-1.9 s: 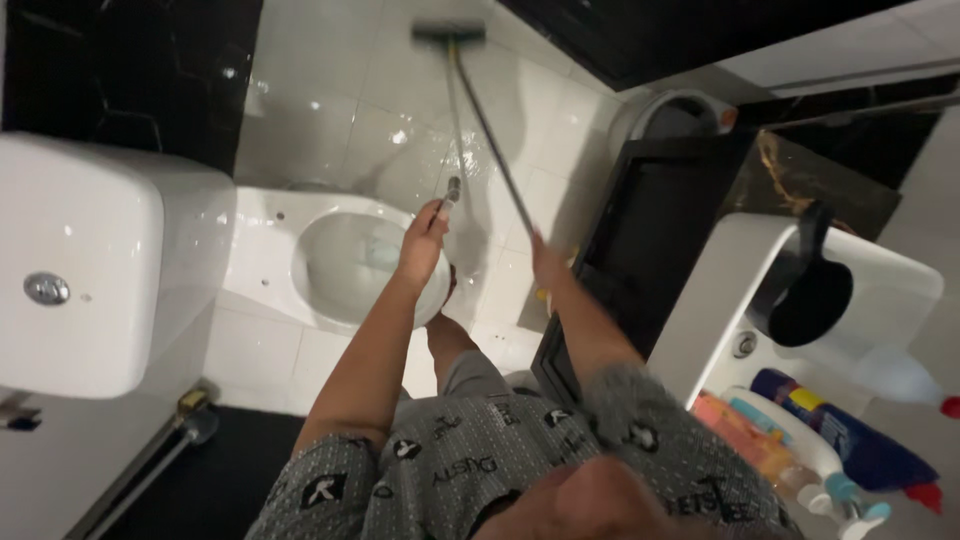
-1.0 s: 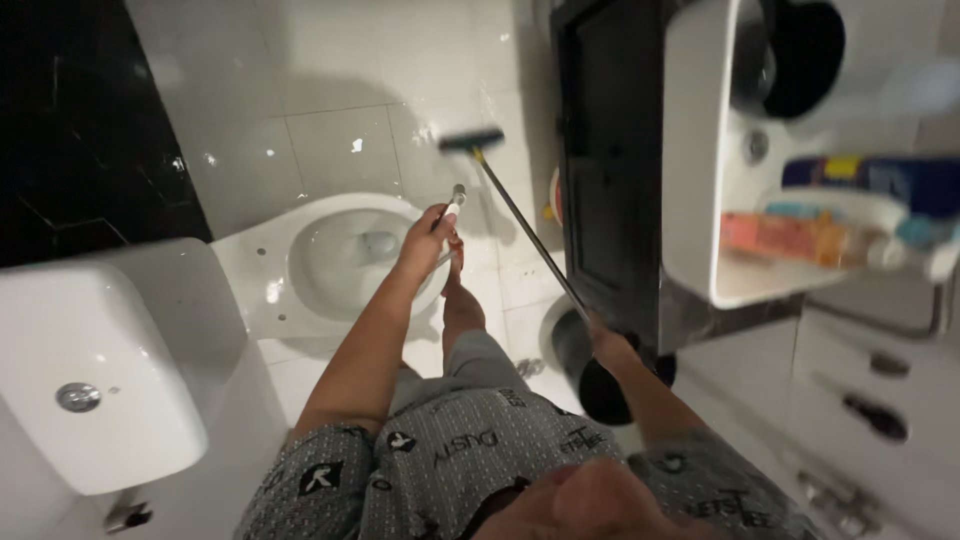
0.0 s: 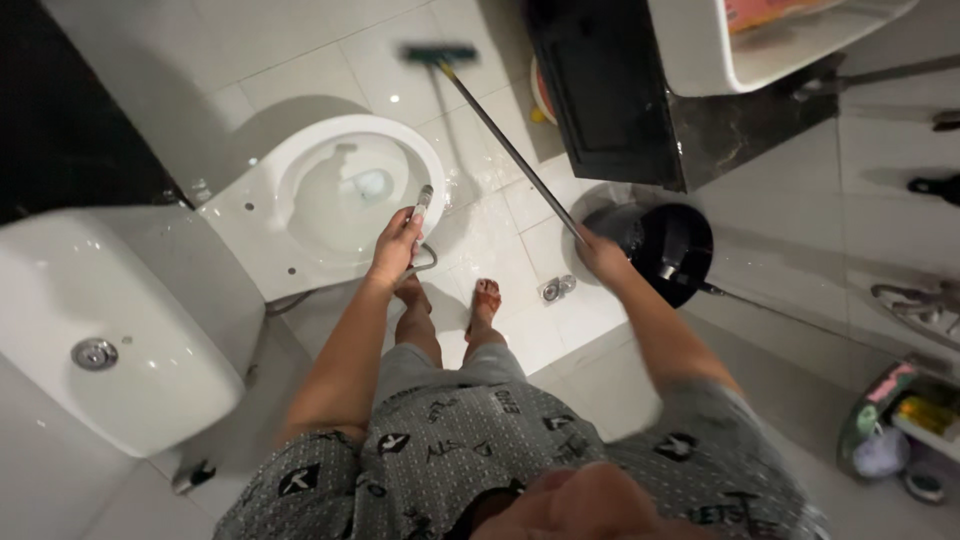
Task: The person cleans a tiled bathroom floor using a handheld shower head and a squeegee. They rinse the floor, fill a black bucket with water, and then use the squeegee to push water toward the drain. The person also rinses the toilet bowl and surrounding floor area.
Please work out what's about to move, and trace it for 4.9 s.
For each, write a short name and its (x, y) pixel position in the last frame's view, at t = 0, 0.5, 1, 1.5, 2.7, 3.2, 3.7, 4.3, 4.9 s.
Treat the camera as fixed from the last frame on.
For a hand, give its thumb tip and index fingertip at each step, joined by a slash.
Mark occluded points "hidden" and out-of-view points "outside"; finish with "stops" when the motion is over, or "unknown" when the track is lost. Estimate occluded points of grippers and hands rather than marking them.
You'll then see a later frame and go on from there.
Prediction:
long-handled green floor squeegee: (507, 145) (518, 211) (548, 191) (529, 310) (586, 293) (587, 250) (565, 255) (555, 240) (548, 253)
chrome handheld bidet sprayer: (420, 208) (431, 257) (474, 311) (422, 400) (366, 441) (320, 448) (179, 500) (207, 504) outside
left hand: (420, 219)/(424, 214) (427, 262)/(427, 254) (471, 310)/(459, 298) (427, 386)/(413, 377) (373, 415)/(363, 409) (335, 410)/(320, 413) (208, 460)/(191, 464) (226, 475)/(215, 469) (205, 489)/(173, 504)
right hand: (582, 243)/(576, 224) (596, 283)/(593, 271) (616, 261)/(611, 251) (629, 332)/(613, 315) (666, 332)/(657, 320) (647, 291)/(634, 281) (636, 291)/(623, 278) (608, 281)/(598, 270) (616, 297)/(606, 281)

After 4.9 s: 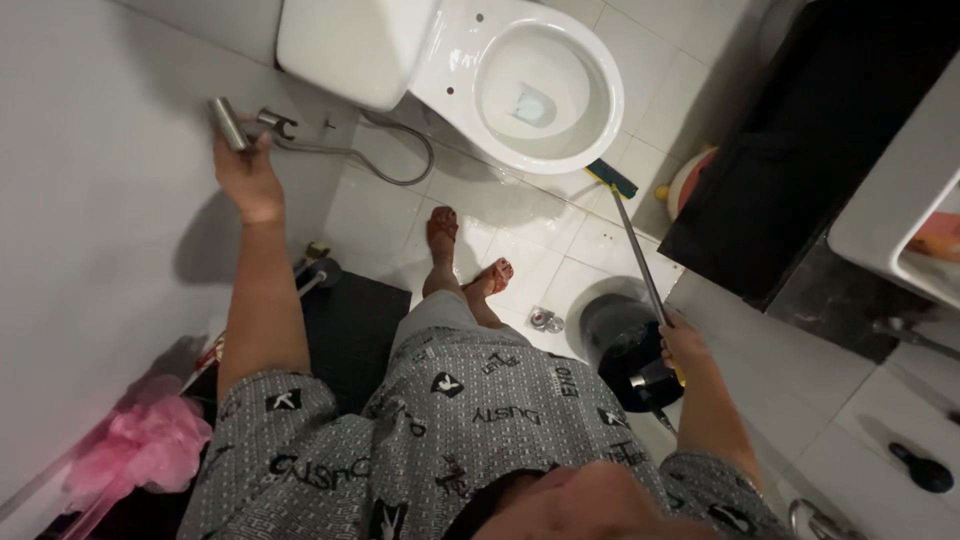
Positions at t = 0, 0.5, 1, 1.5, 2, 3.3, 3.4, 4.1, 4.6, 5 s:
long-handled green floor squeegee: (639, 256) (639, 252) (662, 141) outside outside outside outside outside outside outside
chrome handheld bidet sprayer: (230, 125) (257, 125) (275, 110) stops
left hand: (270, 137)/(242, 118) (285, 135)/(263, 110) (424, 159)/(415, 139) outside outside outside outside outside outside outside
right hand: (659, 327)/(657, 313) (659, 320)/(657, 307) (689, 245)/(691, 234) (650, 4)/outside (765, 28)/(747, 19) (783, 23)/(764, 20) (737, 9)/outside (804, 25)/(787, 14) outside outside

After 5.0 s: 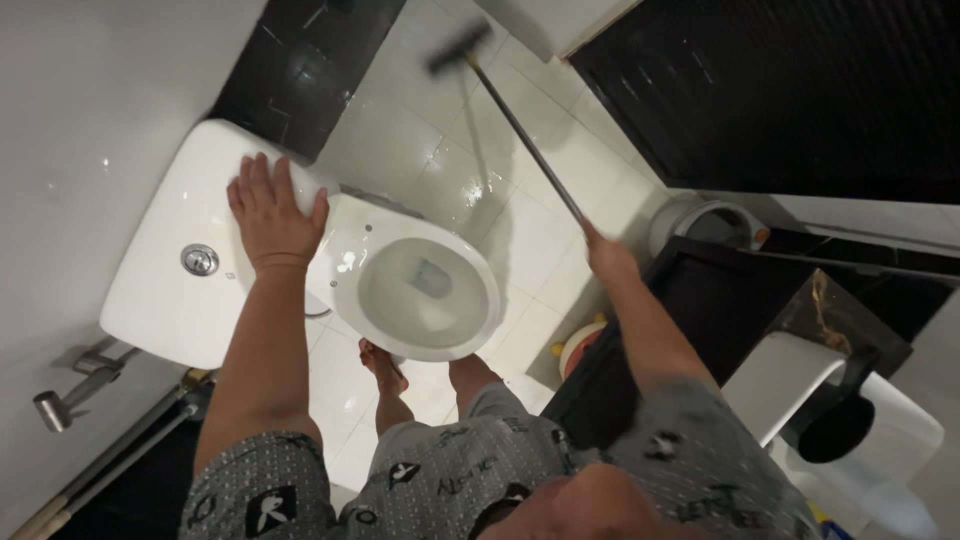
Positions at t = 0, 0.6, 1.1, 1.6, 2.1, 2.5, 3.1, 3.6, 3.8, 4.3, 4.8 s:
long-handled green floor squeegee: (523, 137) (572, 279) (585, 224) (614, 297) (557, 372) (567, 221) (537, 398) (512, 368) (482, 457) (539, 390) (521, 484)
left hand: (320, 192)/(279, 163) (320, 191)/(278, 165) (317, 192)/(279, 161) (303, 190)/(276, 158) (308, 193)/(277, 156) (312, 189)/(280, 154) (327, 184)/(288, 152) (313, 176)/(277, 138) (311, 195)/(291, 157) (407, 410)/(406, 385) (337, 440)/(320, 420)
right hand: (588, 239)/(583, 218) (594, 365)/(597, 356) (575, 330)/(577, 317) (585, 386)/(593, 374) (552, 466)/(559, 448) (585, 316)/(591, 303) (554, 495)/(556, 486) (516, 479)/(523, 451) outside (528, 474)/(525, 475) outside

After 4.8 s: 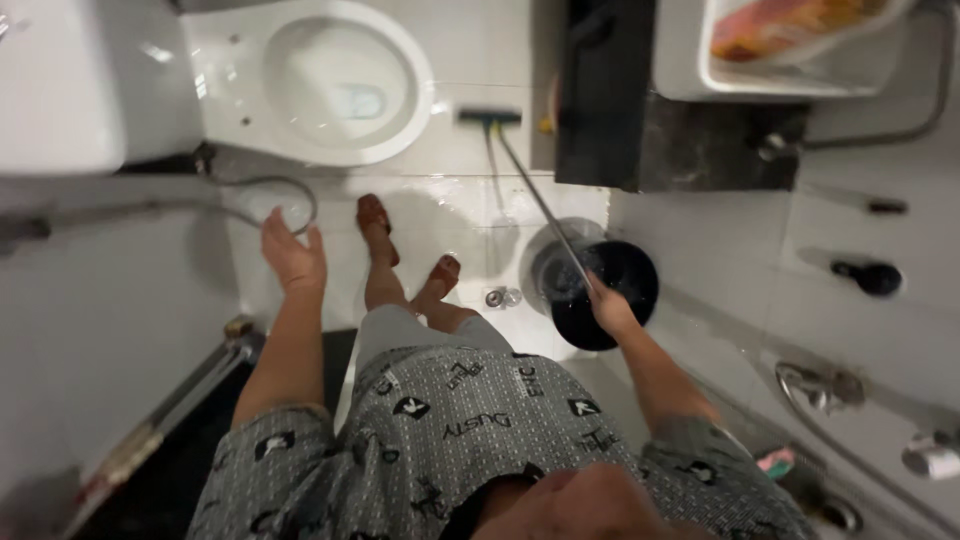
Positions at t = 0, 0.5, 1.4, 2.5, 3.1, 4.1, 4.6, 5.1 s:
long-handled green floor squeegee: (540, 202) (478, 171) (480, 158) (492, 209) (518, 172) (508, 233) (550, 240) (588, 274)
left hand: (312, 224)/(276, 205) (110, 83)/(28, 51) (47, 35)/(22, 45) (97, 66)/(23, 24) (294, 183)/(274, 147) (343, 265)/(324, 250) (356, 256)/(336, 240) (410, 227)/(395, 210)
right hand: (585, 281)/(584, 261) (526, 234)/(528, 242) (521, 231)/(521, 227) (520, 283)/(520, 275) (539, 257)/(539, 255) (572, 312)/(565, 296) (588, 312)/(586, 304) (624, 347)/(612, 326)

